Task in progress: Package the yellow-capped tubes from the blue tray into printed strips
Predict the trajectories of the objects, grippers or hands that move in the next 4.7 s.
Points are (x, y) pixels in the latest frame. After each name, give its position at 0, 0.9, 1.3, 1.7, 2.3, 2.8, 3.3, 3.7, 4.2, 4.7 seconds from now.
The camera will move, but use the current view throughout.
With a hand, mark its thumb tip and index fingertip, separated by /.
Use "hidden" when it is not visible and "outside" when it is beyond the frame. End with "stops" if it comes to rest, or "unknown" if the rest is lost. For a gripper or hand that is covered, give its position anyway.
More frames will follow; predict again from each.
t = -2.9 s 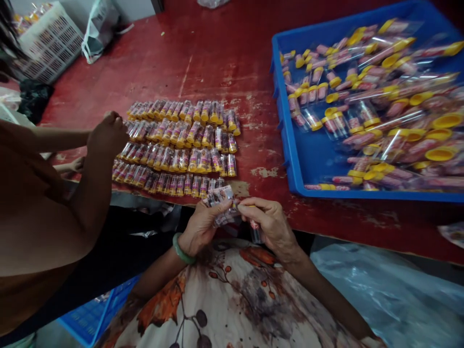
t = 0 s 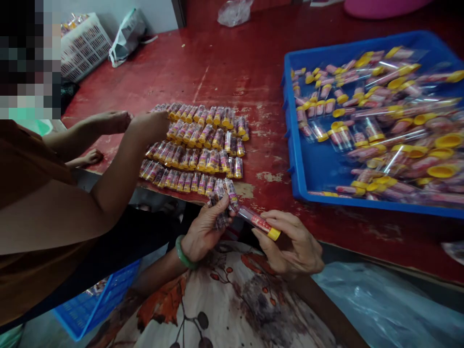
bunch of printed plastic sleeves: (221, 205) (222, 207) (220, 204) (220, 204) (219, 208) (229, 219) (229, 223) (228, 223) (229, 223) (225, 212)
yellow-capped clear tube: (258, 222) (254, 221) (251, 218) (250, 216) (246, 208) (249, 213) (248, 214) (248, 214) (249, 214) (245, 204)
left hand: (232, 196)/(228, 198) (233, 198)/(229, 198) (233, 199)/(231, 203) (235, 202)/(235, 210) (238, 205)/(234, 214) (248, 220)/(245, 229) (249, 222)/(244, 234) (248, 223)/(241, 238) (248, 223)/(245, 236) (250, 220)/(240, 229)
right hand: (256, 228)/(268, 221) (252, 228)/(263, 224) (250, 227)/(260, 222) (247, 224)/(260, 219) (242, 222)/(254, 211) (252, 228)/(258, 213) (255, 226)/(253, 219) (258, 228)/(253, 219) (256, 229)/(257, 219) (244, 212)/(251, 195)

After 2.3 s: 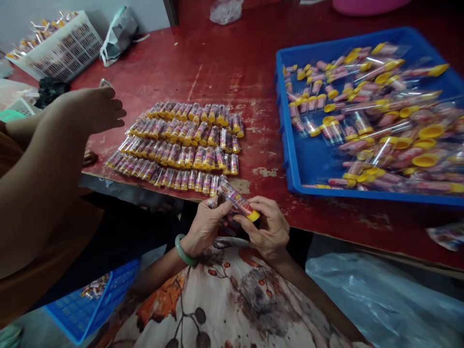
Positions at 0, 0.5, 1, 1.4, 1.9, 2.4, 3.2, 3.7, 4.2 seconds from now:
bunch of printed plastic sleeves: (216, 204) (226, 215) (226, 218) (225, 218) (226, 219) (222, 208) (206, 208) (207, 212) (210, 194)
yellow-capped clear tube: (242, 204) (245, 208) (245, 210) (244, 209) (245, 209) (241, 199) (248, 145) stops
left hand: (234, 201)/(231, 210) (244, 214)/(241, 224) (245, 217)/(241, 229) (245, 218)/(239, 232) (245, 218)/(242, 231) (246, 214)/(237, 224) (212, 195)/(217, 198) (214, 197)/(220, 201) (216, 188)/(216, 186)
right hand: (239, 217)/(250, 205) (249, 223)/(254, 207) (251, 221)/(249, 213) (254, 222)/(249, 212) (253, 223)/(253, 212) (240, 207)/(247, 191) (248, 136)/(255, 134) unknown

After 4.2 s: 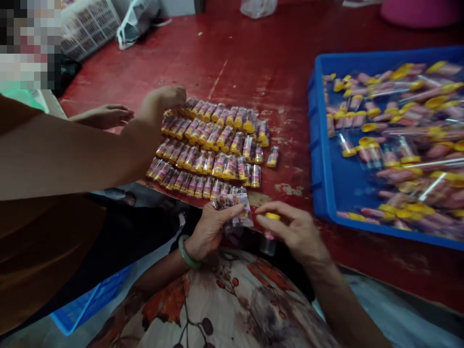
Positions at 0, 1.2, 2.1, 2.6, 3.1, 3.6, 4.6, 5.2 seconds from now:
bunch of printed plastic sleeves: (235, 209) (239, 218) (238, 218) (243, 230) (248, 230) (245, 226) (247, 231) (238, 222)
yellow-capped clear tube: (270, 233) (297, 249) (279, 248) (273, 233) (278, 235) (275, 232) (276, 237) (264, 229)
left hand: (246, 205)/(241, 200) (253, 205)/(244, 207) (254, 214)/(248, 216) (266, 227)/(260, 223) (274, 235)/(265, 235) (273, 232)/(262, 230) (276, 239)/(262, 233) (266, 231)/(255, 229)
right hand: (266, 212)/(266, 212) (291, 249)/(300, 242) (266, 246)/(281, 246) (270, 247)/(281, 233) (277, 246)/(280, 239) (276, 247)/(284, 238) (279, 246)/(279, 246) (272, 240)/(272, 226)

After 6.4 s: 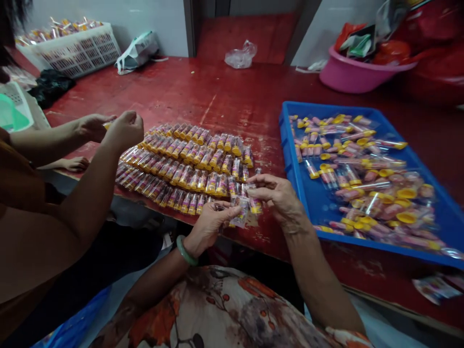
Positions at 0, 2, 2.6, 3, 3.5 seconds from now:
bunch of printed plastic sleeves: (232, 212) (224, 231) (173, 242) (170, 242) (168, 243)
yellow-capped clear tube: (253, 200) hidden (260, 176) stops
left hand: (243, 205)/(235, 209) (230, 225)/(227, 219) (171, 232)/(175, 237) (168, 231)/(173, 238) (165, 229)/(169, 234)
right hand: (248, 187)/(247, 180) (214, 199)/(212, 197) (19, 107)/(12, 106) (38, 128)/(22, 126) outside

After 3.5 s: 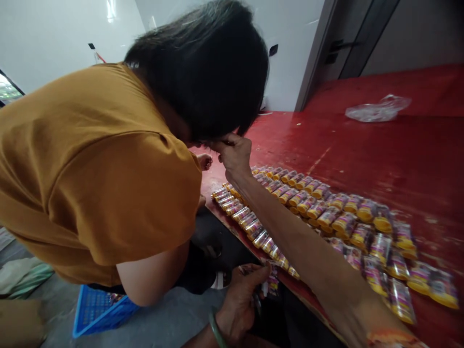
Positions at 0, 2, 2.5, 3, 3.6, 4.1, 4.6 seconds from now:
bunch of printed plastic sleeves: (267, 283) (367, 340) outside outside outside outside hidden
left hand: (270, 265)/(265, 274) outside outside outside outside/(435, 340) outside/(428, 337) unknown

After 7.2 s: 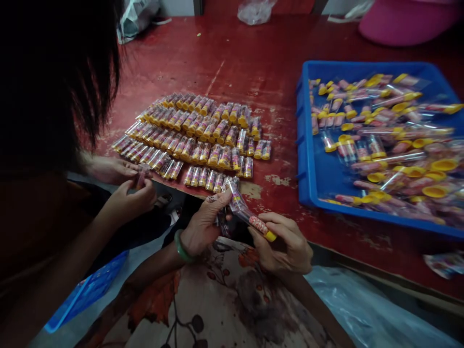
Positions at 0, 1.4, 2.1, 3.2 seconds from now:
bunch of printed plastic sleeves: (225, 206) (230, 218) (227, 208) (213, 227)
yellow-capped clear tube: (257, 224) (257, 216) (248, 207) (249, 187)
left hand: (237, 190)/(231, 198) (259, 219)/(251, 221) (253, 209)/(245, 210) (222, 207)/(225, 205)
right hand: (251, 227)/(266, 226) (266, 228)/(264, 229) (266, 222)/(266, 210) (245, 184)/(250, 186)

